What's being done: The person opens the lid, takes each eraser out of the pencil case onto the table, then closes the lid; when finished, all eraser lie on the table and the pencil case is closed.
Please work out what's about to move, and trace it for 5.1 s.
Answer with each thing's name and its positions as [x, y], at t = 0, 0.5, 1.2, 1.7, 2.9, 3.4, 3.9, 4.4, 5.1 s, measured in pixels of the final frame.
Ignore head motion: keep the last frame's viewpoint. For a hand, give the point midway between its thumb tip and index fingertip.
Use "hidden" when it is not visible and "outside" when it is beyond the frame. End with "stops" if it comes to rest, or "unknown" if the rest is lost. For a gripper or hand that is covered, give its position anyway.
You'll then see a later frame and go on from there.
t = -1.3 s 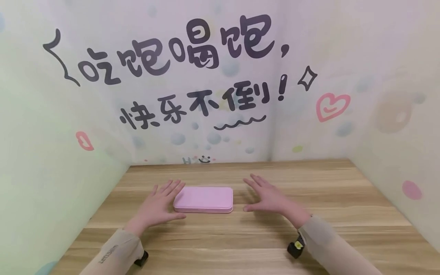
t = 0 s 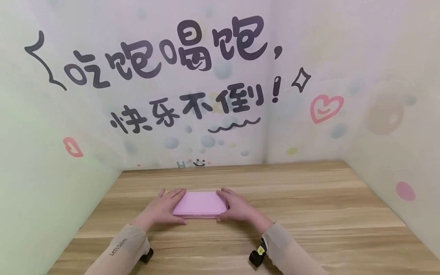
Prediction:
left hand: [186, 205] [186, 205] [188, 205] [188, 205] [171, 203] [175, 196] [180, 187] [180, 193] [178, 201]
right hand: [216, 204] [216, 203] [216, 205] [216, 205] [218, 186] [218, 192] [222, 204] stops

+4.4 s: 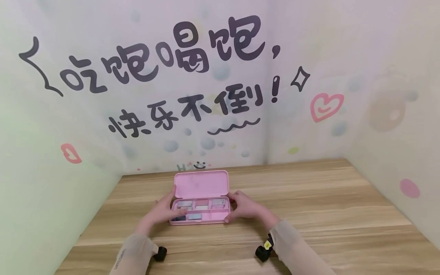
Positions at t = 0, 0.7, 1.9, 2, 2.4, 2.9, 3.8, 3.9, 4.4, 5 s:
gray eraser: [218, 202] [218, 202] [218, 202] [218, 202] [218, 202] [217, 202] [217, 202] [217, 201] [217, 197] [226, 194]
left hand: [180, 196] [179, 204] stops
right hand: [225, 206] [224, 208] [221, 198] [220, 199] [218, 203] [218, 203] [217, 202] [217, 202] [216, 196] [225, 193]

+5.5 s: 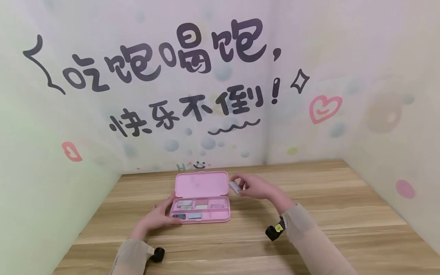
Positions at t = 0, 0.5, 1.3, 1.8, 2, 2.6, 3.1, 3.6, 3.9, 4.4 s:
gray eraser: [235, 187] [246, 186] [250, 189] [250, 194] [250, 194] [249, 195] [249, 195] [249, 195] [248, 195] hidden
right hand: [234, 187] [244, 185] [248, 190] [249, 194] [248, 195] [248, 195] [247, 196] [247, 195] [245, 192] [232, 191]

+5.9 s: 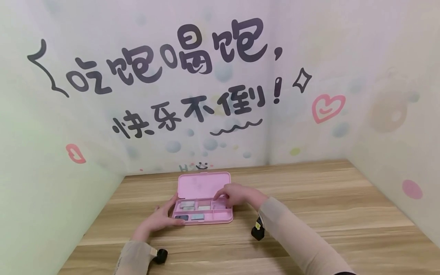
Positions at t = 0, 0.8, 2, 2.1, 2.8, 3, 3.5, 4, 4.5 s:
light purple eraser: [219, 206] [219, 206] [219, 206] [219, 206] [219, 203] [220, 199] [229, 194] [241, 193] [254, 190]
right hand: [220, 202] [219, 204] [219, 205] [218, 205] [219, 201] [220, 197] [230, 193] [242, 193] [255, 190]

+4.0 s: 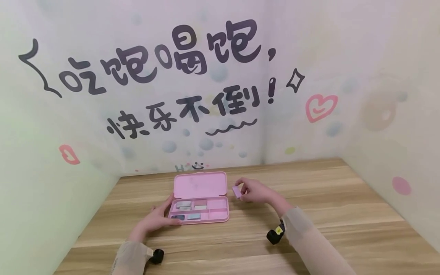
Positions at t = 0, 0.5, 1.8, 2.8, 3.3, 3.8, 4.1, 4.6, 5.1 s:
light purple eraser: [236, 192] [250, 189] [259, 191] stops
right hand: [237, 192] [250, 189] [259, 191] [259, 194] [260, 194] [261, 194] [254, 189] [228, 189] [209, 192]

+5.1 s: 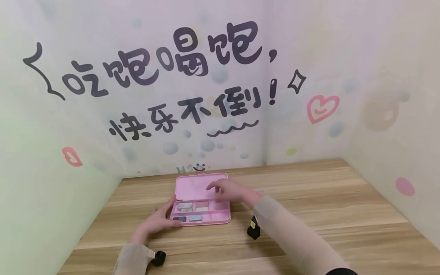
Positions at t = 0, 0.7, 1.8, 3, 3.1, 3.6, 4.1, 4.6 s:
pink eraser: [202, 205] [202, 205] [202, 204] [215, 200] [217, 199] [230, 195] [241, 195] [250, 194]
right hand: [211, 194] [203, 203] [200, 205] [213, 198] [216, 198] [228, 195] [240, 195] [249, 194]

